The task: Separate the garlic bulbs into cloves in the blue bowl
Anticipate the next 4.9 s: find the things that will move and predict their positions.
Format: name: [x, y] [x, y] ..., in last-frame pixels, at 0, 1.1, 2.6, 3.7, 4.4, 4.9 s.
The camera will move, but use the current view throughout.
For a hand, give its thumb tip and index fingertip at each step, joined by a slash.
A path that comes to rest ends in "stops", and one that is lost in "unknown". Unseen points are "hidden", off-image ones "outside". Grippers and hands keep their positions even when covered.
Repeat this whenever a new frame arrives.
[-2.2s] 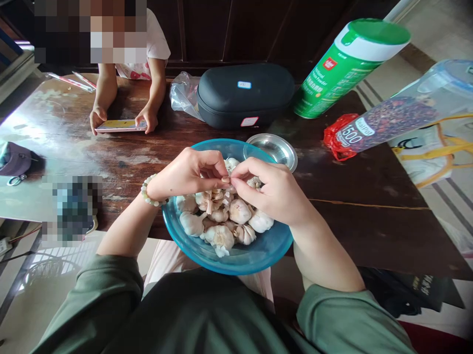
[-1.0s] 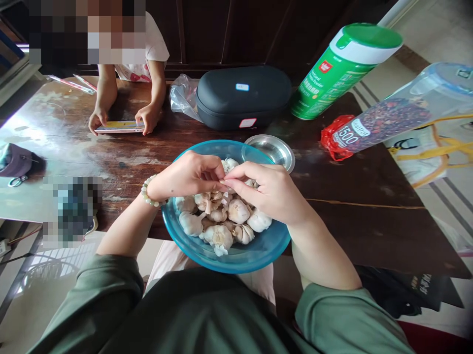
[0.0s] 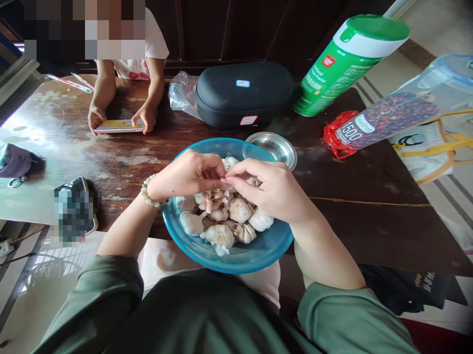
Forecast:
small garlic clove: [223, 179] [223, 176] [220, 160] [224, 172] stops
left hand: [230, 187]/[223, 182] [225, 181]/[218, 177] [224, 164]/[220, 160] [229, 179]/[225, 173] stops
right hand: [230, 178]/[227, 180] [233, 177]/[228, 179] [242, 171]/[230, 171] [232, 171]/[232, 177] [234, 172]/[233, 174] [232, 175]/[233, 176]

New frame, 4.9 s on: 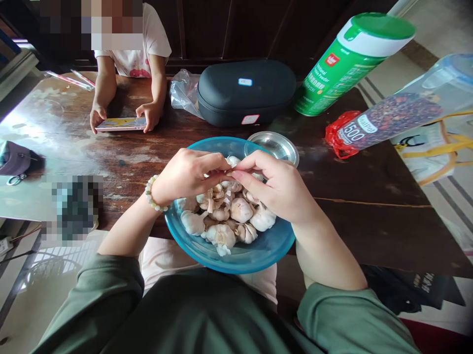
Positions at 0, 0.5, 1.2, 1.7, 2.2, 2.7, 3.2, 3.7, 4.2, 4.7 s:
right hand: [235, 174]/[236, 175] [235, 174]/[236, 175] [237, 173]/[235, 175] [237, 171]/[235, 175] [236, 172]/[235, 175] [236, 171]/[235, 174] [239, 169]/[233, 166] [241, 171]/[231, 173] [242, 172]/[234, 171] [242, 173]/[234, 178]

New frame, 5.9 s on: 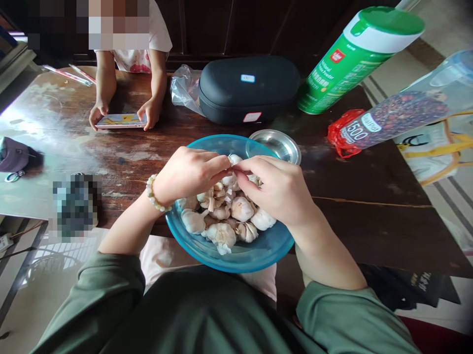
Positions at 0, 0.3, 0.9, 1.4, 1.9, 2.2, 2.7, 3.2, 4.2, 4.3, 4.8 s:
small garlic clove: [231, 169] [231, 171] [229, 160] [214, 135] [207, 128] [214, 137] [227, 162] [229, 168] stops
left hand: [230, 172]/[224, 169] [231, 173]/[224, 170] [231, 165]/[228, 160] [225, 139]/[215, 140] [216, 131]/[211, 133] [222, 141]/[218, 139] [234, 171]/[229, 162] [233, 175]/[229, 169] [232, 173]/[224, 172] stops
right hand: [243, 170]/[237, 176] [245, 170]/[241, 176] [244, 169]/[240, 172] [241, 174]/[236, 174] [239, 175]/[240, 177] [243, 167]/[236, 164] [239, 170]/[233, 171] [240, 170]/[234, 171] [241, 171]/[234, 172] [241, 170]/[234, 170] [243, 171]/[237, 176]

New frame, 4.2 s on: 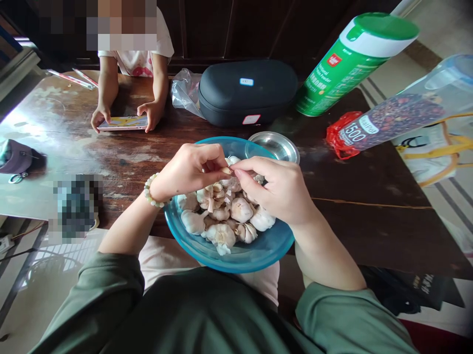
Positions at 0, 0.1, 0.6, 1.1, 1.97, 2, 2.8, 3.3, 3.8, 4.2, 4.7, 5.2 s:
left hand: [230, 175]/[223, 173] [230, 173]/[222, 171] [230, 176]/[223, 170] [232, 173]/[223, 167] [231, 169]/[233, 165] [231, 169]/[233, 165] [229, 168]/[230, 165] [234, 169]/[223, 178] [232, 174]/[233, 171] [231, 169]/[236, 167] [234, 174]/[228, 170] [233, 172]/[229, 176]
right hand: [240, 172]/[232, 173] [239, 172]/[232, 171] [241, 172]/[235, 177] [241, 173]/[236, 177] [243, 167]/[233, 161] [243, 166]/[233, 160] [243, 167]/[235, 160] [234, 174]/[228, 168] [239, 169]/[233, 165] [237, 170]/[234, 165] [237, 171]/[233, 166] [238, 171]/[230, 170]

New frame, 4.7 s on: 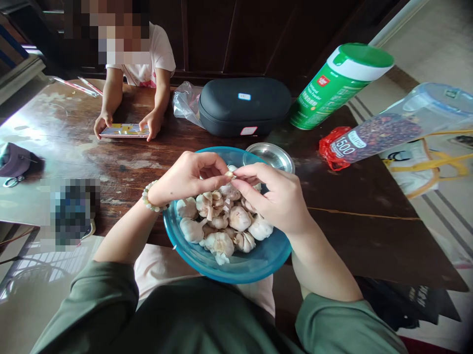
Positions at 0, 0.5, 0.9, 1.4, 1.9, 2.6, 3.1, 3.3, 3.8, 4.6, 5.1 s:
small garlic clove: [230, 174] [227, 174] [227, 176] [225, 179] [226, 178] [227, 179] [226, 184] [226, 184] [229, 180] [226, 171] [226, 169]
left hand: [233, 183]/[227, 179] [233, 182]/[229, 185] [232, 178]/[224, 185] [232, 184]/[219, 193] [233, 186]/[223, 192] [233, 183]/[226, 187] [230, 189]/[230, 191] [228, 191]/[230, 193] [233, 185]/[228, 186] [229, 169]/[230, 170] [229, 168]/[230, 171]
right hand: [236, 181]/[232, 176] [237, 180]/[230, 180] [234, 184]/[230, 186] [232, 188]/[228, 193] [234, 185]/[231, 195] [240, 183]/[238, 195] [244, 182]/[241, 193] [247, 179]/[243, 191] [246, 178]/[243, 188] [245, 178]/[241, 187] [245, 179]/[236, 179]

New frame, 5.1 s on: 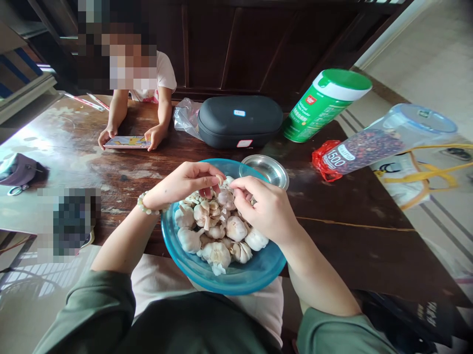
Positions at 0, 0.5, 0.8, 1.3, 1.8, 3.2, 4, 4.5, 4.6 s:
small garlic clove: [221, 181] [222, 184] [224, 185] [224, 188] stops
left hand: [224, 180]/[225, 182] [226, 185]/[222, 189] [227, 185]/[220, 192] [227, 188]/[219, 194] stops
right hand: [239, 190]/[230, 190] [232, 192]/[230, 194] [230, 192]/[229, 193] [231, 193]/[230, 200] [230, 194]/[230, 201] [230, 196]/[228, 205] [230, 195]/[225, 196] stops

